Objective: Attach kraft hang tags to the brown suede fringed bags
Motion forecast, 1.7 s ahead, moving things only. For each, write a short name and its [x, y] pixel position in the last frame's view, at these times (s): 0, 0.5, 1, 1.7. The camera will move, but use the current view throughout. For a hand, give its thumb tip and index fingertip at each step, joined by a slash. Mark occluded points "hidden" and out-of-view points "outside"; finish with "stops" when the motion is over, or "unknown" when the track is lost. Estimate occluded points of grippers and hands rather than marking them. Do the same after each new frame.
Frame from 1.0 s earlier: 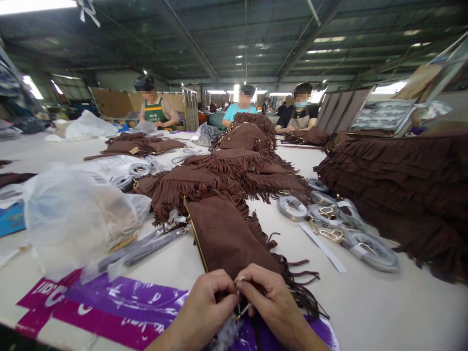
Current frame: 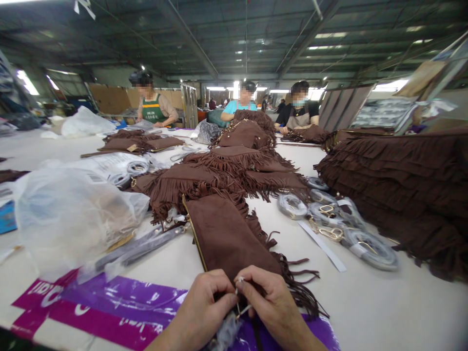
coiled plastic-wrapped strap with gold clasps: [227, 332] [228, 331] [231, 330] [231, 308]
left hand: [235, 298]/[237, 314] [235, 289]/[226, 307] [236, 298]/[231, 305] [219, 283]/[216, 283]
right hand: [238, 282]/[238, 295] [239, 303]/[230, 289] [242, 301]/[239, 283] [252, 275]/[251, 271]

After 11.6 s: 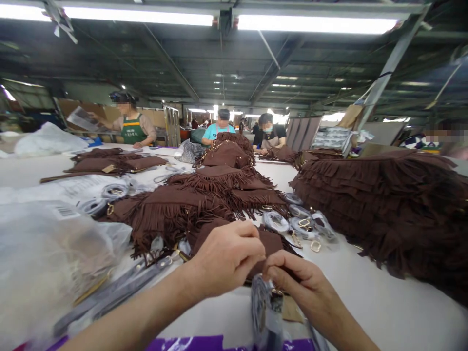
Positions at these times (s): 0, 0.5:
left hand: [259, 254]/[256, 267] [214, 251]/[215, 259]
right hand: [268, 267]/[267, 282] [253, 306]/[260, 315]

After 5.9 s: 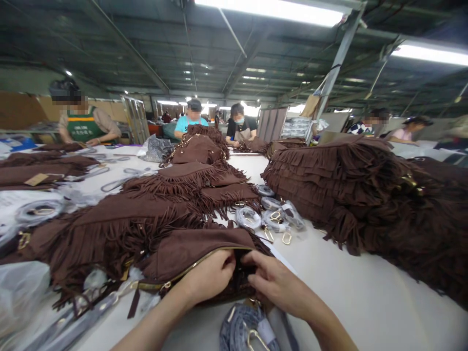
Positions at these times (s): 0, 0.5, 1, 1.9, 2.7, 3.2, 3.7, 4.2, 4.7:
brown suede fringed bag: [201, 254] [195, 253] [194, 254] [195, 254] [196, 253] [196, 252] [196, 253] [194, 257] [210, 260]
coiled plastic-wrapped strap with gold clasps: [246, 331] [246, 331] [246, 331] [246, 331] [246, 331] [246, 331] [246, 331] [239, 330] [214, 349]
left hand: [233, 266]/[238, 270] [240, 263]/[236, 262] [240, 263]/[236, 263] [240, 262]/[237, 267] [237, 266]/[234, 269] [235, 265]/[234, 268] [240, 265]/[236, 268] [238, 285]/[252, 282] [181, 263]/[187, 270]
right hand: [252, 278]/[240, 267] [243, 273]/[245, 266] [247, 261]/[245, 251] [242, 258]/[245, 238] [248, 265]/[238, 229] [246, 261]/[237, 236] [245, 261]/[235, 248] [261, 332]/[245, 322] [231, 347]/[235, 340]

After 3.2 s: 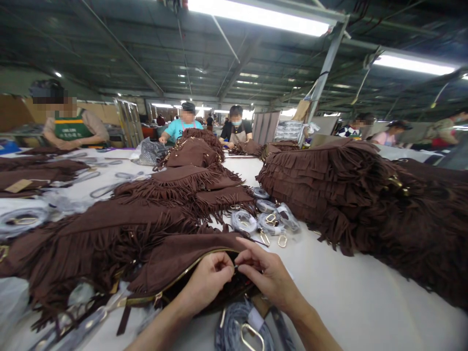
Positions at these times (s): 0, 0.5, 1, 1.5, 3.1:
brown suede fringed bag: [190, 260] [191, 261] [188, 266] [206, 269] [188, 273]
coiled plastic-wrapped strap with gold clasps: [244, 330] [244, 330] [236, 343] outside hidden
left hand: [231, 273]/[230, 275] [236, 272]/[232, 276] [234, 293]/[248, 290] [175, 273]/[181, 280] [164, 296]/[173, 301]
right hand: [242, 268]/[233, 241] [241, 267]/[230, 255] [259, 342]/[242, 332] outside unknown

